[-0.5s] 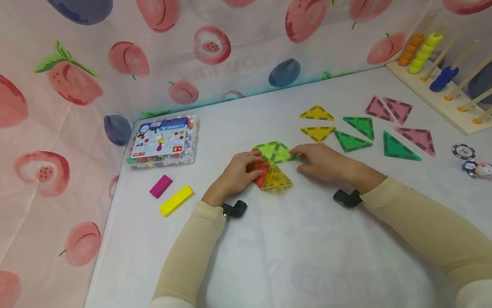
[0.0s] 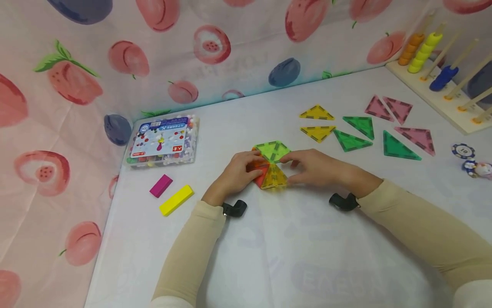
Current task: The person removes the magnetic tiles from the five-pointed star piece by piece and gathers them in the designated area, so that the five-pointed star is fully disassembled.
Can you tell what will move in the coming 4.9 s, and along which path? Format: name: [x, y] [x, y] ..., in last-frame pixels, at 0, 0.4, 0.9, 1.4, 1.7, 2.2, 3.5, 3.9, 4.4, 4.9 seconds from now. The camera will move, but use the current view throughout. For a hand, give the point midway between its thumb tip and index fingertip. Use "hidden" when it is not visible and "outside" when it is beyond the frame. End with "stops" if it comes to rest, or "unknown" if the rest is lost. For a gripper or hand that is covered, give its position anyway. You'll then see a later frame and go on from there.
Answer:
small lime green triangle tile: [267, 151] [267, 151] [254, 157] stops
small lime green triangle tile: [281, 152] [281, 152] [268, 152] stops
yellow triangle tile: [273, 178] [274, 178] [281, 174] [281, 175] [285, 177] [304, 178] [328, 181] [327, 177] stops
yellow triangle tile: [278, 179] [278, 179] [289, 171] [289, 172] [296, 170] [316, 168] [340, 175] [366, 169] [371, 167] [374, 164]
left hand: [266, 166] [266, 167] [259, 178] [266, 170] [265, 170] unknown
right hand: [284, 174] [281, 177] [298, 160] [287, 161] [292, 162] [313, 167] [341, 172] [367, 166] [372, 153] [308, 165]

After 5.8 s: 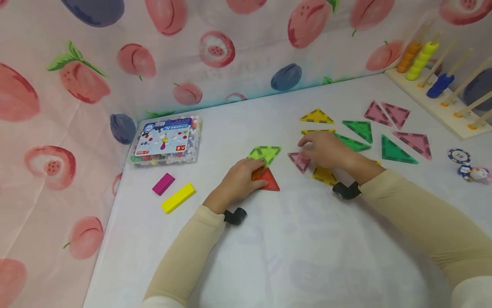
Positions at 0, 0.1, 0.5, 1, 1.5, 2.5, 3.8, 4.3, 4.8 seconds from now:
small lime green triangle tile: [255, 155] [255, 155] [255, 155] [255, 155] [255, 155] [257, 182] [248, 154] [253, 146] [253, 146]
small lime green triangle tile: [268, 153] [268, 153] [267, 154] [272, 146] [283, 134] stops
orange triangle tile: [258, 173] [258, 173] [258, 173] [258, 173] [258, 173] [265, 194] [264, 193] [264, 193] hidden
red triangle tile: [268, 181] [268, 181] [268, 181] [268, 181] [268, 181] [282, 189] [278, 187] [278, 188] hidden
left hand: [268, 173] [267, 174] [260, 174] [259, 174] [258, 174] [258, 192] [253, 157] [257, 169] unknown
right hand: [298, 151] [290, 153] [269, 155] [273, 143] [286, 128] [288, 174] [277, 188] [275, 190] unknown

